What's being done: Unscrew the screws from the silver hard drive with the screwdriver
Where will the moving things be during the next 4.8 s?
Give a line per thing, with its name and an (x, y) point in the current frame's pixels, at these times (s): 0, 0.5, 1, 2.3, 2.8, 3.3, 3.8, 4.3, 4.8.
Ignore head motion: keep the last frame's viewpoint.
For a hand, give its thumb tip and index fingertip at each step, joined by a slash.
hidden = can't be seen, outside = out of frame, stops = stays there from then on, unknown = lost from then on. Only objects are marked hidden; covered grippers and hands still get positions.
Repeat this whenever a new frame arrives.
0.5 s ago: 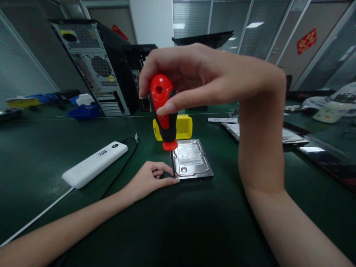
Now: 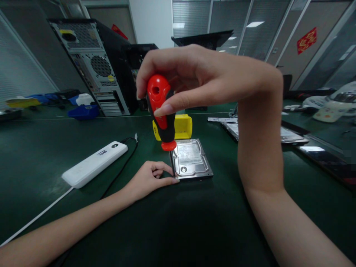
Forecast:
right hand: (164, 114)/(139, 95) (156, 119)/(144, 96) (155, 117)/(145, 98) (149, 120)/(140, 105) (147, 92)/(139, 107) (142, 109)/(135, 107) (153, 97)/(137, 110) (140, 96)/(142, 111) (146, 89)/(133, 112)

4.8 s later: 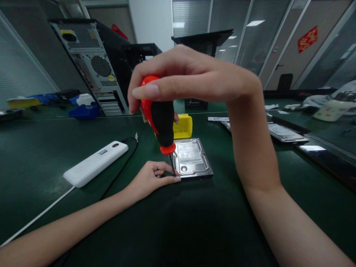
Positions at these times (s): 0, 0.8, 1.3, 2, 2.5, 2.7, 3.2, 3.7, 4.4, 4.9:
right hand: (143, 88)/(131, 111) (140, 97)/(131, 112) (136, 95)/(133, 111) (138, 93)/(133, 110) (139, 98)/(132, 108) (140, 98)/(129, 103) (136, 99)/(134, 102) (143, 78)/(142, 107) (145, 106)/(133, 115) (144, 100)/(133, 116)

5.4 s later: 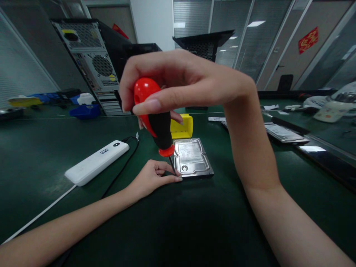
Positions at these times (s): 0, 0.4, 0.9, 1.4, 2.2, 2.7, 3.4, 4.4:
right hand: (141, 90)/(128, 121) (153, 110)/(158, 137) (145, 100)/(135, 105) (139, 91)/(154, 120) (137, 70)/(174, 130) (153, 94)/(161, 126) (140, 81)/(151, 125) (154, 91)/(172, 124)

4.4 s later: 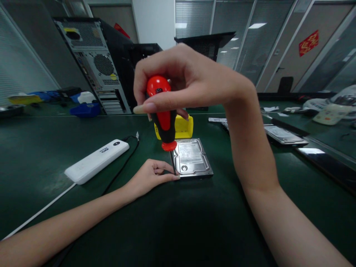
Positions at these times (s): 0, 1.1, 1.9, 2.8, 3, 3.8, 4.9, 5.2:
right hand: (156, 90)/(173, 123) (143, 103)/(169, 123) (151, 101)/(151, 110) (147, 108)/(146, 109) (146, 106)/(144, 109) (145, 88)/(161, 123) unknown

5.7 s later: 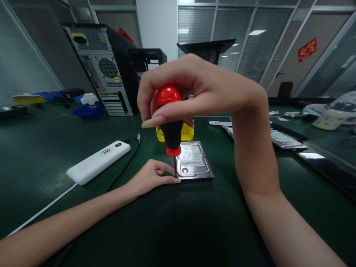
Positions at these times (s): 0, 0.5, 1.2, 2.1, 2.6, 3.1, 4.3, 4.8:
right hand: (148, 102)/(174, 135) (146, 118)/(152, 134) (146, 105)/(139, 119) (148, 112)/(143, 114) (138, 104)/(144, 112) (140, 97)/(170, 123) (149, 118)/(149, 112) (145, 120)/(145, 113)

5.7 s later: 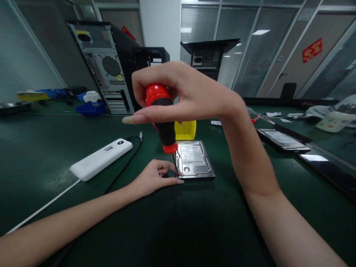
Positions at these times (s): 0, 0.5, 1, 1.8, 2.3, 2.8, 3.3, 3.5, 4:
red and black screwdriver: (165, 125) (168, 128) (170, 125) (166, 124) (169, 124) (172, 124) (171, 123) (169, 124) (173, 121)
right hand: (135, 105)/(140, 111) (135, 109)/(150, 121) (146, 76)/(166, 126) (145, 98)/(144, 112) (148, 92)/(147, 108) (142, 100)/(158, 115) (152, 96)/(145, 114) (148, 88)/(147, 121) (154, 82)/(155, 110)

